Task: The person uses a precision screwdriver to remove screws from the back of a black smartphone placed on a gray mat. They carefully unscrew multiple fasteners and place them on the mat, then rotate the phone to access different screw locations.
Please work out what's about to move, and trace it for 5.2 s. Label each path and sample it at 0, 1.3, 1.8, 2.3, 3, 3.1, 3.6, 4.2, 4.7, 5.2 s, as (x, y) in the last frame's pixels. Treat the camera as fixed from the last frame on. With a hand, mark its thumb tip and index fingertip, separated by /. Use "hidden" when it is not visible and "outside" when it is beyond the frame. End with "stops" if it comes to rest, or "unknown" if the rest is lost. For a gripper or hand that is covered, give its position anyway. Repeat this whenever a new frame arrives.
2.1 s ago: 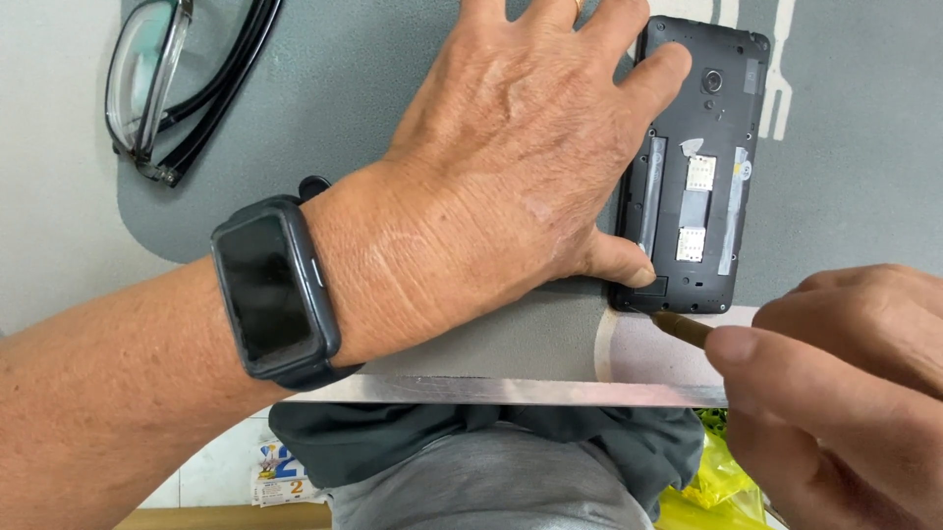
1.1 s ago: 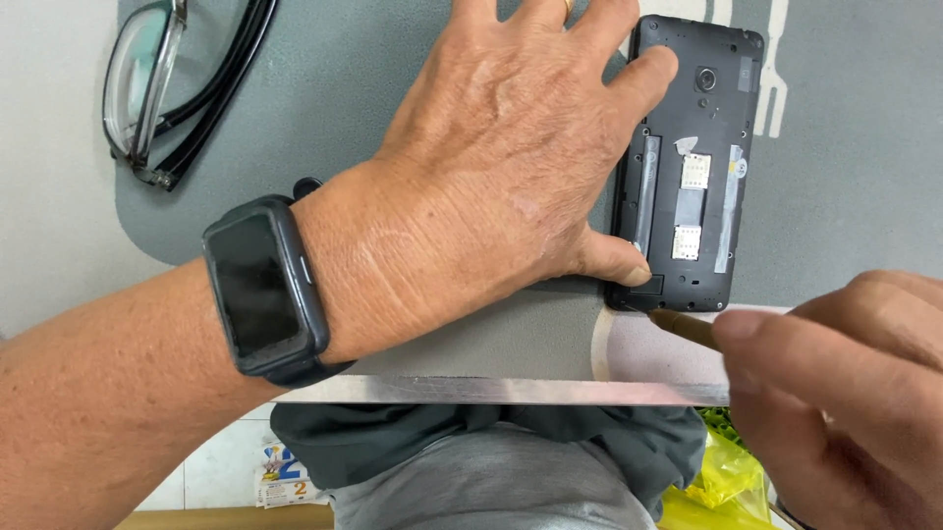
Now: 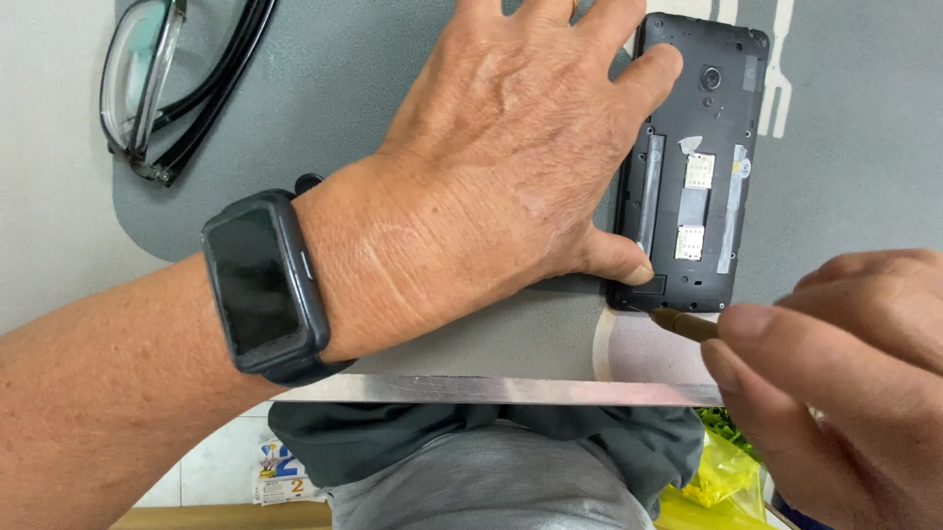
gold precision screwdriver: (695, 327) (700, 328) (735, 338) (706, 330) stops
left hand: (641, 264)/(627, 96) (641, 264)/(622, 96) (638, 266)/(624, 94) (640, 269)/(620, 96) (641, 267)/(625, 95) (641, 268)/(625, 97) (643, 265)/(626, 93) (641, 274)/(635, 68) (640, 275)/(639, 65) (643, 276)/(635, 82)
right hand: (717, 357)/(724, 307) (719, 367)/(743, 317) (742, 357)/(761, 296) (745, 363)/(748, 318) (731, 362)/(736, 316) (751, 357)/(737, 315) (743, 353)/(760, 312) (746, 358)/(739, 330) (755, 358)/(752, 331) (756, 356)/(753, 328)

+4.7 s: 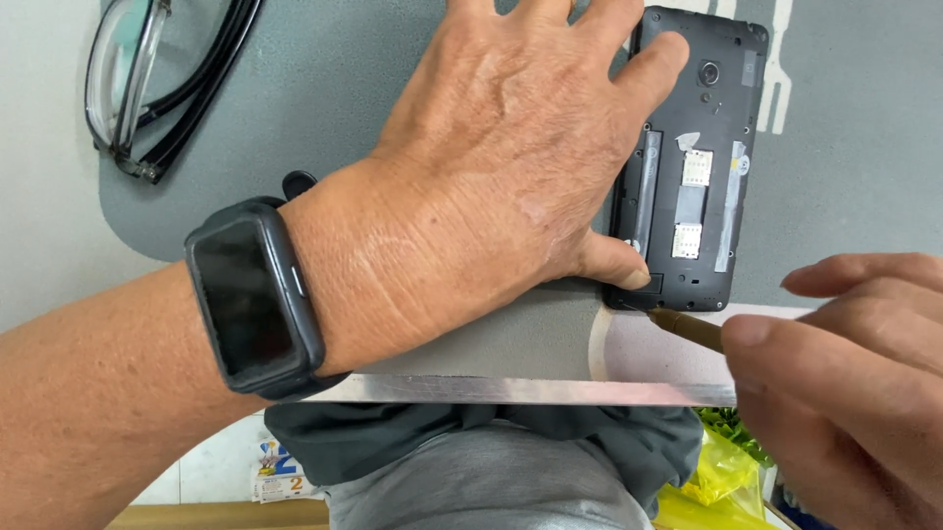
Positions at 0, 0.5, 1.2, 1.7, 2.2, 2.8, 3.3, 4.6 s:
gold precision screwdriver: (698, 331) (702, 329) (697, 328) (693, 329) (679, 329) (678, 331) (722, 334) (744, 341)
left hand: (636, 273)/(635, 59) (639, 274)/(631, 76) (637, 272)/(634, 69) (637, 273)/(634, 71) (640, 274)/(630, 75) (642, 276)/(623, 86) (639, 273)/(633, 79) (643, 268)/(624, 85)
right hand: (751, 357)/(748, 329) (752, 355)/(749, 326) (754, 355)/(731, 328) (765, 346)/(733, 331) (733, 365)/(720, 341) (709, 387)/(713, 361) (712, 359)/(748, 312) (757, 370)/(805, 264)

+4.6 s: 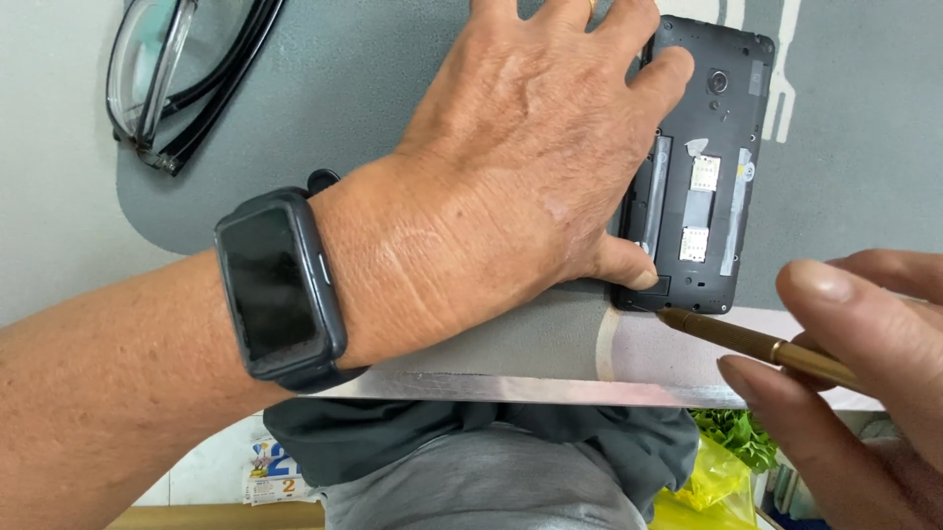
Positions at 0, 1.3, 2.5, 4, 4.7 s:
gold precision screwdriver: (748, 343) (704, 330) (703, 334) (694, 329) (668, 322)
right hand: (760, 372)/(810, 268) (767, 361)/(748, 323) (764, 362)/(745, 330) (723, 371)/(714, 344) (708, 376)/(699, 369)

